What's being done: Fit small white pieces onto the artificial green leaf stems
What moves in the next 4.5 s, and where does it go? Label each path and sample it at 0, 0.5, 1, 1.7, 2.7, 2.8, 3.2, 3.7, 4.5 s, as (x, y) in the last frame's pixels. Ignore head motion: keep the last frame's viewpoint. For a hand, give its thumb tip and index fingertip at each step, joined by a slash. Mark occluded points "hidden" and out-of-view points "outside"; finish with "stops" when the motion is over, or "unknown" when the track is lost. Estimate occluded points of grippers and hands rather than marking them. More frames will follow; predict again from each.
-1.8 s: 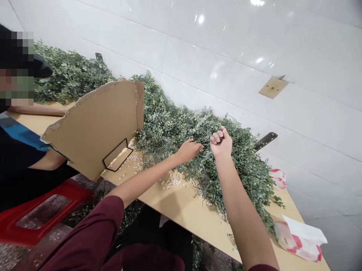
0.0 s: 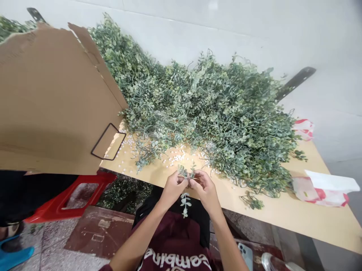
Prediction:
small green leaf sprig: (185, 188) (176, 193) (179, 177) (181, 183) (180, 184) (180, 184) (180, 185) (180, 176) (179, 180)
left hand: (190, 177)/(189, 177) (174, 169)/(176, 174) (176, 168)/(181, 166) (182, 173)/(184, 176) (182, 173)/(184, 179) (182, 172)/(184, 179) (182, 171)/(184, 177) (183, 168)/(186, 165) (186, 170)/(188, 172)
right hand: (192, 180)/(193, 173) (188, 183)/(186, 179) (193, 160)/(192, 162) (188, 171)/(187, 172) (186, 171)/(185, 173) (186, 171)/(185, 171) (186, 170)/(184, 171) (188, 160)/(189, 163) (191, 173)/(191, 175)

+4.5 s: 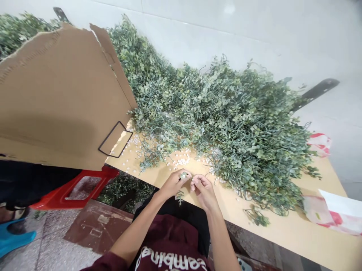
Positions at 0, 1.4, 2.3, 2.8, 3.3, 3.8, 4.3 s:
left hand: (190, 176)/(191, 178) (191, 182)/(189, 188) (190, 182)/(189, 188) (190, 182)/(190, 186) (191, 183)/(192, 187) (191, 183)/(192, 187) (191, 185)/(190, 189)

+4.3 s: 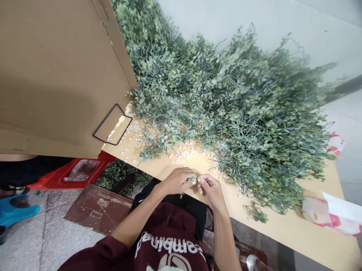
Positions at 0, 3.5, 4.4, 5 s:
small green leaf sprig: (191, 182) (184, 176) (177, 189) (189, 178)
left hand: (195, 181)/(193, 184) (181, 168)/(182, 155) (173, 192)/(185, 187) (196, 180)/(196, 179)
right hand: (200, 179)/(198, 182) (221, 184)/(212, 179) (205, 167)/(204, 168) (211, 174)/(210, 171)

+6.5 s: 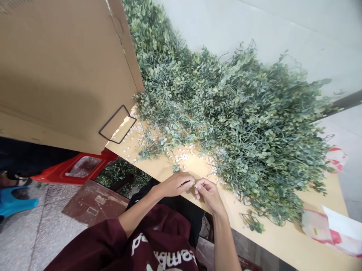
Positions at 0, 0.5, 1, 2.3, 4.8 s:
small green leaf sprig: (182, 175) (183, 175) (182, 176) (182, 175) (146, 190)
left hand: (194, 183)/(190, 189) (194, 181)/(192, 186) (195, 183)/(191, 189) (194, 183)/(191, 188) (151, 189)/(151, 189)

